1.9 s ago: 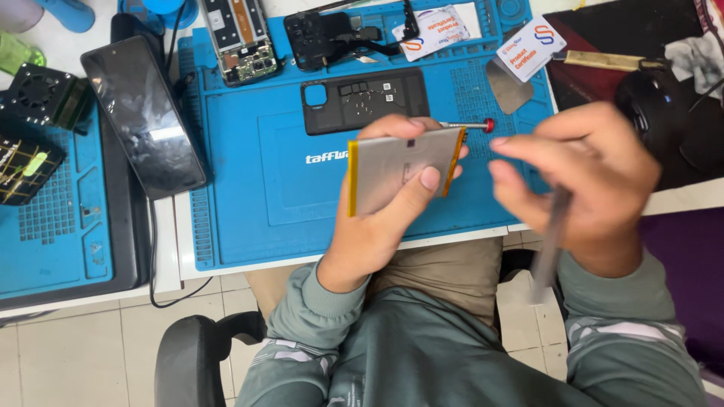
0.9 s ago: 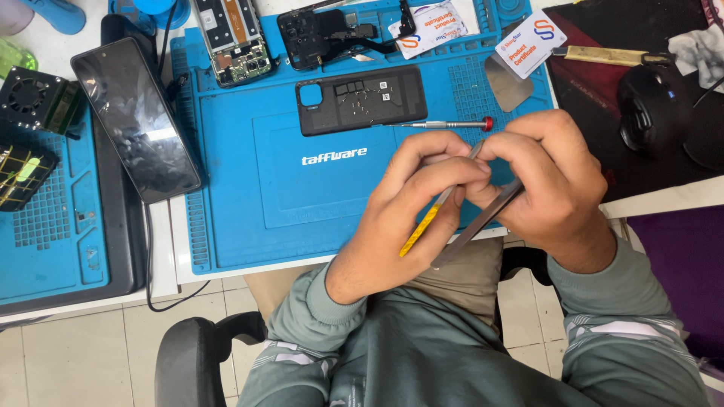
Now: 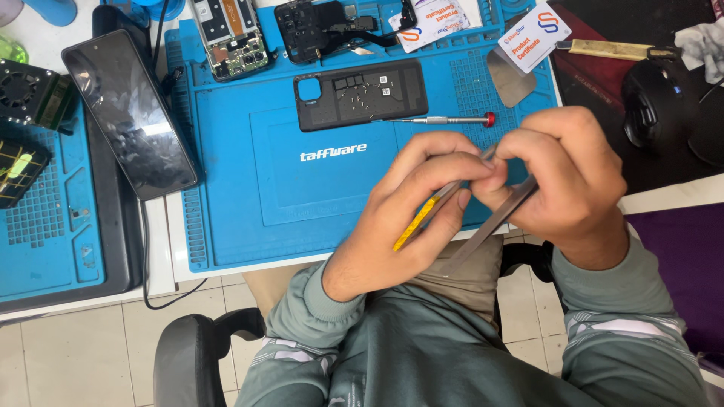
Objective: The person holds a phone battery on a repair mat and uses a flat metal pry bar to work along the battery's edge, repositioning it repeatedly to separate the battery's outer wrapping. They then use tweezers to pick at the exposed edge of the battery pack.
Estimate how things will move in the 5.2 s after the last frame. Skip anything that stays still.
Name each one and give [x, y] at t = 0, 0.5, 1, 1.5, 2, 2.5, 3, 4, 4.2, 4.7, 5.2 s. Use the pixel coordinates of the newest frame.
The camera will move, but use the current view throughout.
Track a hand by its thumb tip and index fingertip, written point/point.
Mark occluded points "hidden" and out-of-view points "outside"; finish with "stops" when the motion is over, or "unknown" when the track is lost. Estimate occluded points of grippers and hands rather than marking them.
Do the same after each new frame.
silver phone battery with yellow edges: [439, 198] [413, 189] [428, 189] [406, 134] [376, 167] [393, 142] [372, 159] [343, 149] [359, 168] [372, 177] [356, 172]
flat metal tweezers: [507, 208] [539, 220] [522, 197] [525, 222] [570, 206] [591, 127] [460, 222] [555, 86] [527, 92] [481, 127] [458, 157]
strip of yellow tape: hidden hidden hidden [459, 182] [464, 173] [455, 171] [401, 200] [482, 101] [467, 123] [437, 151] hidden
left hand: [459, 200]/[480, 174] [445, 191]/[439, 162] [452, 191]/[455, 153] [392, 151]/[374, 96] [376, 195]/[363, 75] [366, 134]/[363, 97] [362, 181]/[365, 74] [364, 160]/[317, 91] [358, 161]/[336, 116] [357, 183]/[345, 150] [385, 213]/[396, 200]
right hand: [489, 154]/[508, 150] [480, 163]/[499, 134] [495, 138]/[512, 133] [478, 186]/[484, 174] [517, 141]/[540, 127] [498, 142]/[492, 127] [415, 197]/[414, 182] [496, 96]/[485, 93] [476, 110]/[471, 108] [453, 143]/[448, 131] [434, 189]/[414, 177]

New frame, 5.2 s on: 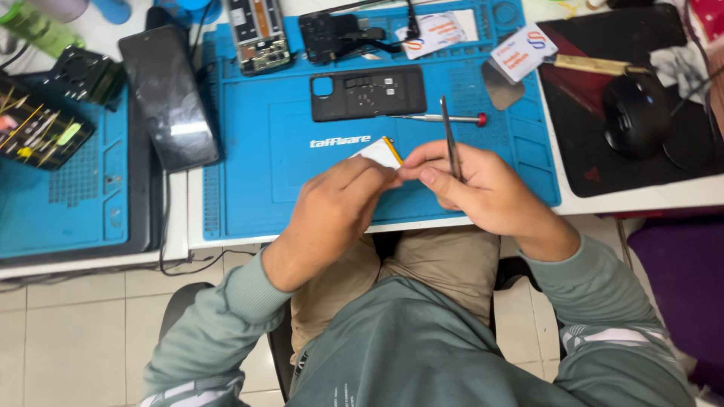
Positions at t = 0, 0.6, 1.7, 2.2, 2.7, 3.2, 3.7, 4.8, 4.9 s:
silver phone battery with yellow edges: [376, 158] [376, 158] [376, 158] [376, 158] [376, 158] [349, 164] [375, 154] [420, 175] [420, 175]
flat metal tweezers: [451, 147] [626, 77] [480, 122] [432, 141] [384, 160] [383, 165] [422, 188] [459, 187] [451, 183]
left hand: [381, 192]/[391, 178] [241, 253]/[235, 237] [268, 94]/[262, 96] [257, 101]/[250, 106] [287, 263]/[262, 273] [352, 196]/[324, 140] [371, 154]/[368, 137] [411, 170]/[426, 123] [414, 168]/[423, 123]
right hand: [428, 175]/[410, 165] [638, 98]/[629, 81] [476, 131]/[478, 110] [375, 180]/[383, 137] [386, 167]/[387, 155] [391, 170]/[390, 159] [419, 152]/[430, 147] [439, 136]/[450, 130] [438, 136]/[451, 133]

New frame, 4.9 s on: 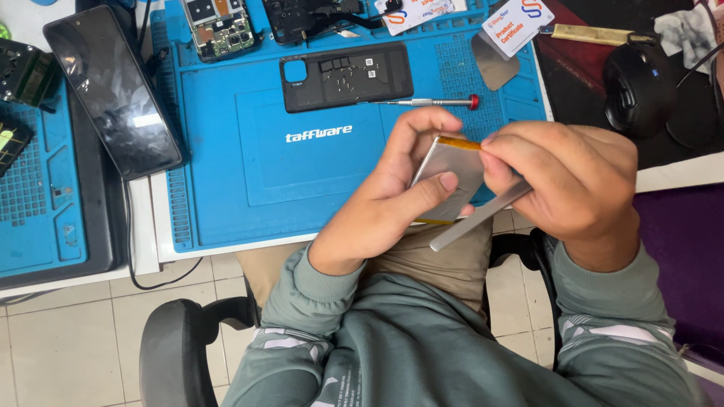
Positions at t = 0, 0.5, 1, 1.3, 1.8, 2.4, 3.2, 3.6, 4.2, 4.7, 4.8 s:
silver phone battery with yellow edges: [448, 181] [448, 181] [461, 187] [449, 182] [457, 184] [450, 198] [423, 142] [417, 156] [406, 150] [412, 143] [412, 143]
flat metal tweezers: [501, 201] [561, 183] [530, 115] [516, 131] [508, 174] [515, 170] [494, 113] [480, 127] [446, 175] [449, 180] [452, 177]
left hand: [452, 182]/[460, 128] [446, 179]/[443, 126] [458, 198]/[459, 150] [449, 186]/[447, 140] [457, 196]/[459, 152] [472, 224]/[468, 172] [432, 147]/[424, 110] [425, 145]/[422, 128] [415, 133]/[413, 117] [412, 126]/[406, 113] [415, 126]/[408, 110]
right hand: [482, 146]/[501, 143] [497, 139]/[488, 130] [488, 152]/[479, 161] [482, 152]/[479, 150] [476, 154]/[475, 143] [485, 187]/[487, 182] [456, 138]/[458, 123] [442, 142]/[448, 130] [455, 149]/[431, 133] [435, 130]/[457, 119] [437, 128]/[458, 122]

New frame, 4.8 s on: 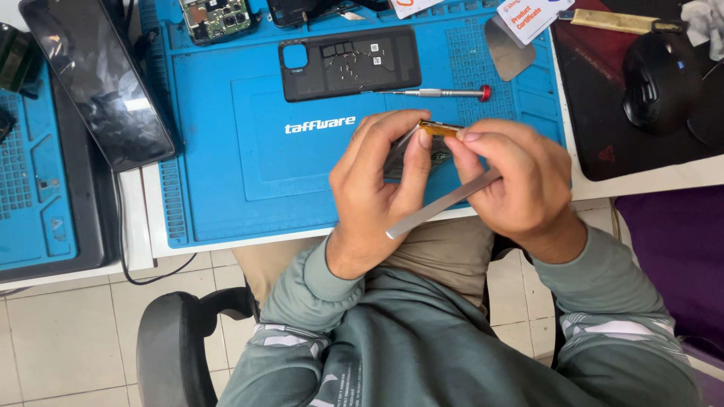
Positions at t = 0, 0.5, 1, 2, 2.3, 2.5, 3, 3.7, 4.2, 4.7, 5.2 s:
silver phone battery with yellow edges: [421, 148] [425, 156] [418, 154] [438, 147] [440, 148] [439, 147] [443, 150] [445, 175] [438, 188] [434, 180] [434, 186]
flat metal tweezers: [465, 191] [509, 144] [478, 204] [484, 201] [471, 199] [467, 199] [482, 190] [517, 183] [532, 175] [462, 221] [485, 235]
left hand: [426, 134]/[420, 116] [433, 154]/[428, 133] [428, 150]/[422, 138] [428, 146]/[431, 129] [436, 149]/[441, 131] [434, 146]/[437, 133] [428, 151]/[440, 130] [441, 171]/[446, 156] [448, 181]/[454, 161] [429, 170]/[447, 154] [427, 175]/[443, 163]
right hand: [450, 134]/[475, 133] [467, 159]/[474, 142] [459, 144]/[470, 136] [460, 153]/[479, 125] [454, 144]/[463, 140] [452, 143]/[452, 140] [448, 148]/[476, 108] [464, 160]/[468, 148] [471, 159]/[471, 153] [448, 166]/[452, 160] [452, 177]/[465, 164]

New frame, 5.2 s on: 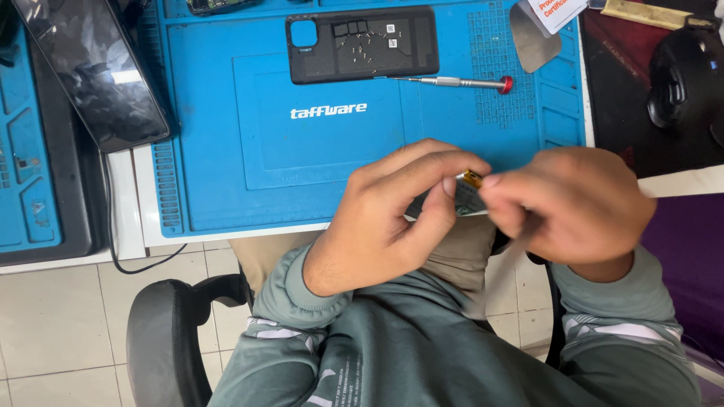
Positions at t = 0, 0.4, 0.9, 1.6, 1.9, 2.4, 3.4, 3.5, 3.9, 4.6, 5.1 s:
silver phone battery with yellow edges: [456, 197] [452, 198] [451, 204] [442, 199] [442, 199] [415, 136] [394, 101] [393, 102] [391, 104] [392, 108] [391, 113]
flat metal tweezers: [511, 254] [620, 189] [603, 193] [580, 225] [592, 193] [586, 46] [539, 48] [545, 66] [554, 83] [547, 71] [543, 96]
left hand: [450, 184]/[470, 172] [466, 185]/[467, 151] [466, 188]/[468, 159] [464, 177]/[459, 147] [465, 178]/[460, 144] [440, 116]/[429, 86] [418, 75]/[433, 50] [416, 79]/[428, 54] [415, 84]/[431, 52] [416, 86]/[430, 62] [414, 91]/[428, 63]
right hand: [477, 187]/[492, 173] outside/[648, 176] [547, 188]/[587, 150] [506, 190]/[535, 178] [524, 179]/[537, 148] [606, 78]/[560, 15] [503, 70]/[482, 29] [504, 86]/[476, 48] [517, 111]/[472, 73] [520, 98]/[492, 60] [508, 106]/[466, 73]

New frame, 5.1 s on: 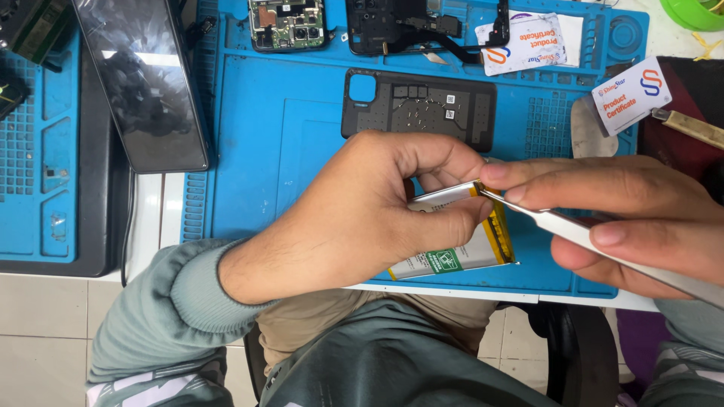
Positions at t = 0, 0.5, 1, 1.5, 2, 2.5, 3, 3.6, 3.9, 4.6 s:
flat metal tweezers: [611, 249] [619, 241] [584, 253] [597, 261] [622, 243] [593, 259] [622, 224] [617, 241] [581, 259] [585, 295]
left hand: [477, 222]/[495, 189] [479, 231]/[501, 203] [483, 234]/[499, 213] [480, 231]/[496, 210] [480, 234]/[498, 210] [481, 225]/[494, 202] [477, 224]/[497, 194] [478, 223]/[495, 194] [478, 221]/[495, 193] [481, 224]/[494, 199]
right hand: [567, 242]/[529, 197] [597, 234]/[527, 212] [584, 258]/[540, 215] [575, 246]/[516, 202] [595, 238]/[530, 210] [571, 250]/[532, 206] [596, 242]/[605, 217] [592, 231]/[536, 202] [573, 247]/[545, 200] [531, 259]/[571, 250]

